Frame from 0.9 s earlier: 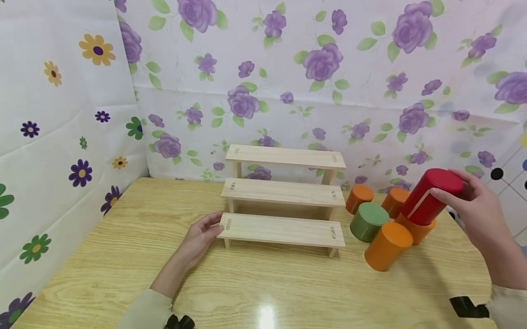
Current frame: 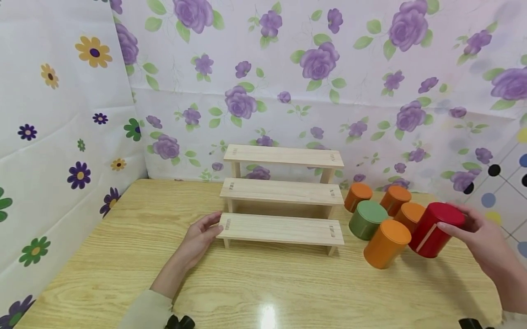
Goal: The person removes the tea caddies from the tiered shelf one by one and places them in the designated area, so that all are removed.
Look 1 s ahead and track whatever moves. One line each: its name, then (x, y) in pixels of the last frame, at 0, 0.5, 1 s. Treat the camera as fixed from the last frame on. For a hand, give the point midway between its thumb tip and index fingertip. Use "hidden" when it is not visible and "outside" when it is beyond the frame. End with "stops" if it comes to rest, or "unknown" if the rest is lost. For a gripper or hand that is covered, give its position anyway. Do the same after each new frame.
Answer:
red cylindrical tea caddy: (436, 229) (435, 243) (434, 246)
right hand: (432, 212) (434, 227) (432, 233)

